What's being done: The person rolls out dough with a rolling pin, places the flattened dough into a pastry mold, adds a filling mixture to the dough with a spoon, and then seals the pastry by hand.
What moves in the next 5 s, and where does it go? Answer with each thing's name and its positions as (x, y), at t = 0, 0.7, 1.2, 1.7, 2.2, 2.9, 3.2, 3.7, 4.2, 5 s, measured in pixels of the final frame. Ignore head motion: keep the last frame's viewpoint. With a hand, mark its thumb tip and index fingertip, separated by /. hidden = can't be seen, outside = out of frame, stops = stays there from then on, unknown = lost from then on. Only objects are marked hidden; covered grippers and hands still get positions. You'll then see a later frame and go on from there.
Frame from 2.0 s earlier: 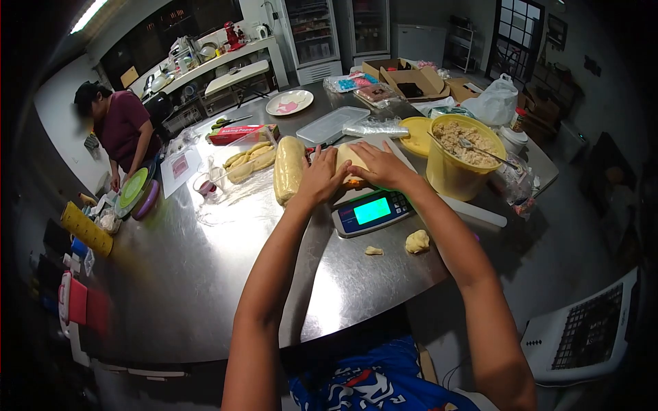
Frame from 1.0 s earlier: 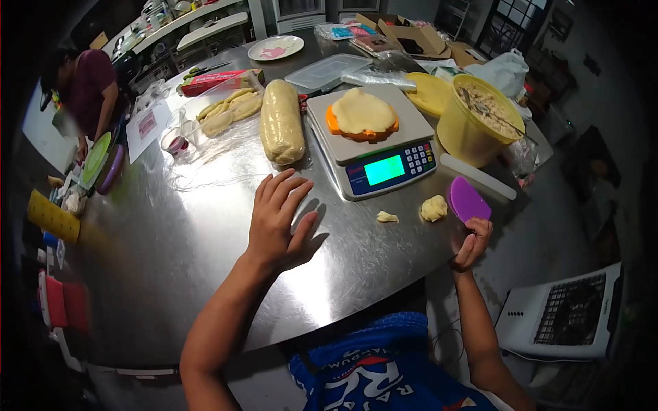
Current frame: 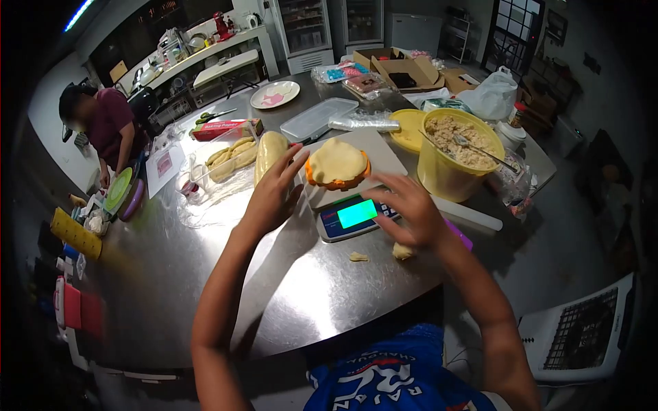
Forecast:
large metal spoon: (432, 142) (432, 142) (432, 142) (432, 142) (441, 148) (444, 141) (435, 117) (431, 125) (438, 127) hidden
long thin metal spoon: (478, 150) (478, 150) (478, 150) (478, 150) (476, 150) (476, 136) (483, 129) (474, 125) (476, 135) (492, 134)
left hand: (301, 186)/(308, 154) (316, 185)/(315, 165) (323, 194)/(315, 162) (303, 175)/(290, 137) (426, 137)/(410, 130) (434, 118)/(428, 114) (426, 97)/(411, 88) (427, 104)/(416, 92) (435, 114)/(425, 104) (436, 119)/(432, 113)
right hand: (376, 218)/(367, 194) (345, 191)/(336, 168) (350, 189)/(349, 157) (403, 208)/(397, 161) (498, 163)/(500, 154) (501, 136)/(503, 135) (512, 136)/(511, 132) (500, 127)/(501, 126) (501, 137)/(503, 136) (518, 145)/(521, 147)

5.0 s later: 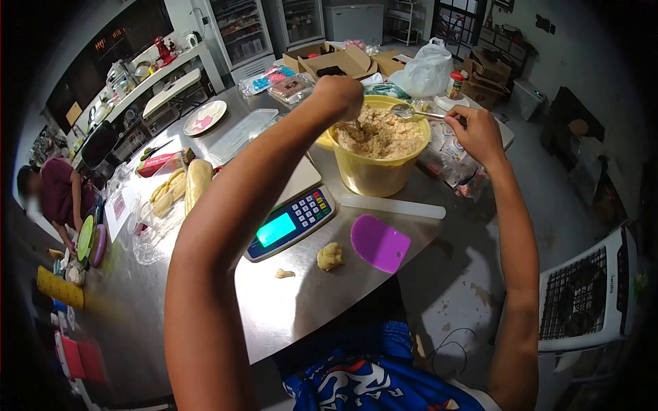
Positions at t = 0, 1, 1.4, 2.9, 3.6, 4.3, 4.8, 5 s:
large metal spoon: hidden (338, 115) (225, 149) (211, 158) (258, 118) (356, 114) (357, 121) (346, 119)
long thin metal spoon: (419, 113) (410, 97) (303, 117) (271, 151) (381, 101) (404, 114) (391, 118) (381, 112)
scoop of beige filling: hidden hidden (254, 139) (254, 177) stops
left hand: (344, 112)/(341, 106) (321, 113)/(307, 113) (212, 153)/(196, 163) (201, 154)/(189, 155) (229, 119)/(212, 125) (343, 102)/(333, 91) (335, 106)/(333, 101) (323, 112)/(315, 109)
right hand: (447, 119)/(452, 120) (442, 112)/(437, 107) (343, 126)/(323, 116) (313, 162)/(289, 152) (429, 118)/(416, 107) (427, 108)/(428, 105) (413, 113)/(417, 111) (404, 108)/(410, 106)

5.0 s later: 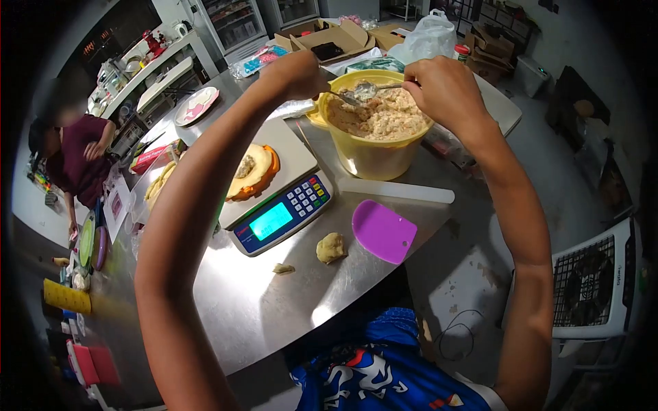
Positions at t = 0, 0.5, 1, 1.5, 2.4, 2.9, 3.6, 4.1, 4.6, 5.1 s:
large metal spoon: (341, 97) (218, 128) (208, 164) (198, 158) (206, 163) (203, 162) (202, 162) (207, 159) (200, 152) (279, 84)
long thin metal spoon: (380, 87) (281, 75) (248, 158) (261, 144) (245, 150) (254, 147) (254, 144) (248, 153) (255, 142) (398, 75)
left hand: (315, 90)/(306, 88) (199, 131)/(182, 153) (194, 169)/(181, 172) (178, 162)/(168, 166) (187, 166)/(177, 169) (184, 163)/(172, 167) (183, 162)/(171, 165) (187, 159)/(173, 163) (179, 153)/(167, 158) (255, 84)/(236, 85)
right hand: (407, 82)/(412, 80) (330, 72)/(326, 66) (297, 152)/(271, 143) (307, 148)/(281, 138) (291, 147)/(271, 140) (306, 152)/(281, 142) (307, 145)/(283, 134) (297, 154)/(272, 143) (312, 143)/(285, 134) (440, 82)/(435, 74)

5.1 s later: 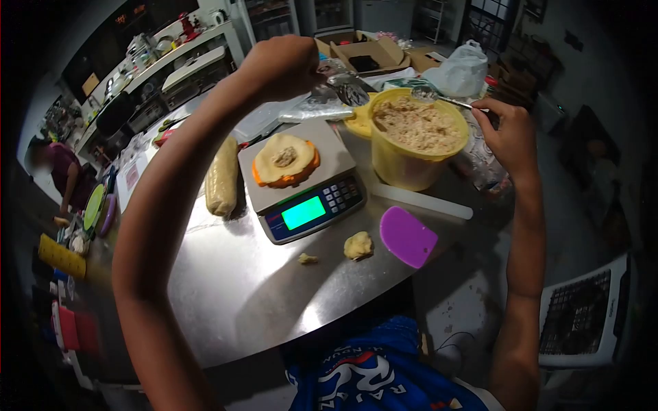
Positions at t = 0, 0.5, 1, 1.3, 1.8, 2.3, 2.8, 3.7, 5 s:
large metal spoon: (341, 85) (395, 96) (392, 99) (356, 88) (238, 128) (247, 146) (243, 138) (268, 114) (234, 147)
long thin metal spoon: (444, 99) (434, 94) (425, 99) (397, 92) (294, 131) (297, 141) (310, 114) (392, 72) (415, 100)
left hand: (320, 80)/(301, 77) (379, 79)/(375, 74) (374, 82)/(370, 77) (341, 80)/(324, 73) (218, 129)/(204, 132) (232, 149)/(216, 152) (226, 145)/(210, 149) (245, 114)/(228, 122) (208, 160)/(198, 176)
right hand: (478, 110)/(475, 103) (453, 93)/(456, 91) (447, 102)/(448, 98) (432, 95)/(434, 91) (330, 129)/(325, 122) (334, 136)/(327, 134) (353, 113)/(344, 107) (434, 78)/(430, 72) (439, 99)/(444, 96)

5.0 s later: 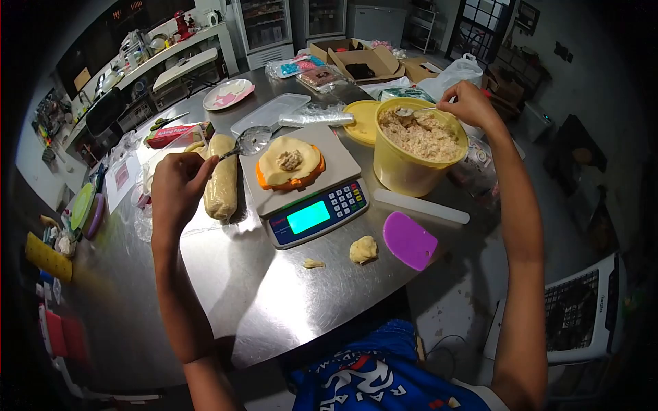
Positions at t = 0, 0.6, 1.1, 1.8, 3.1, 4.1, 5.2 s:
large metal spoon: (243, 147) (226, 143) (244, 145) (254, 156) (342, 102) (322, 110) (372, 92)
long thin metal spoon: (417, 110) (393, 92) (307, 143) (309, 136) (444, 136) (436, 132) (414, 120)
left hand: (216, 159)/(203, 175) (203, 158)/(193, 169) (226, 158)/(215, 172) (242, 166)/(228, 177) (317, 109)/(298, 112) (295, 115)/(278, 123) (351, 91)/(336, 87)
right hand: (441, 109)/(445, 107) (422, 99)/(422, 101) (334, 142)/(338, 137) (337, 134)/(339, 128) (465, 141)/(465, 138) (463, 140)/(464, 137) (438, 121)/(438, 119)

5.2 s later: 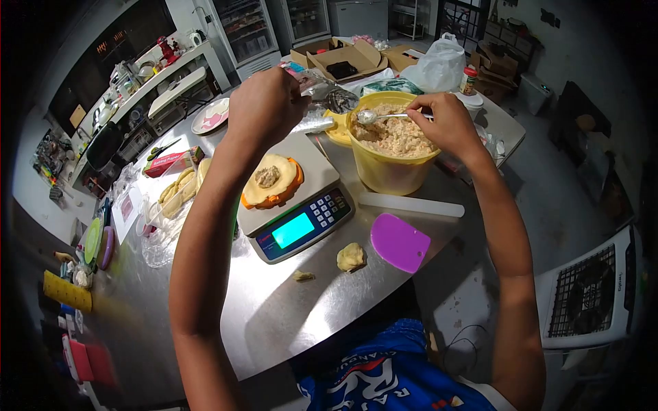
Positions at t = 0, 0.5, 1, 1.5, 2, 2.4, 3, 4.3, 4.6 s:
large metal spoon: (329, 97) (319, 106) (317, 110) (309, 112) (243, 148) (241, 171) (220, 148) (354, 131) (354, 131)
long thin metal spoon: (385, 116) (383, 113) (382, 115) (385, 122) (297, 149) (286, 159) (330, 118) (403, 141) (403, 141)
orange pastry mold: (272, 186) (272, 186) (272, 186) (272, 186) (272, 186) (272, 186) (272, 186) (268, 186) (262, 204)
flattened dough round: (269, 179) (269, 179) (269, 179) (269, 179) (269, 179) (269, 179) (269, 179) (266, 177) (257, 195)
scoop of beige filling: (267, 177) (267, 177) (267, 177) (267, 177) (267, 177) (267, 177) (267, 177) (267, 177) (257, 195)
left hand: (306, 101)/(292, 100) (296, 109)/(283, 109) (294, 112)/(282, 114) (284, 115)/(272, 118) (224, 161)/(213, 166) (222, 181)/(216, 187) (203, 162)/(194, 167) (211, 177)/(227, 198) (222, 189)/(235, 206)
right hand: (410, 113)/(412, 110) (411, 109)/(412, 107) (408, 113)/(410, 111) (416, 120)/(415, 118) (324, 141)/(326, 137) (306, 153)/(307, 147) (366, 114)/(365, 110) (282, 155)/(282, 148) (271, 183)/(268, 175)

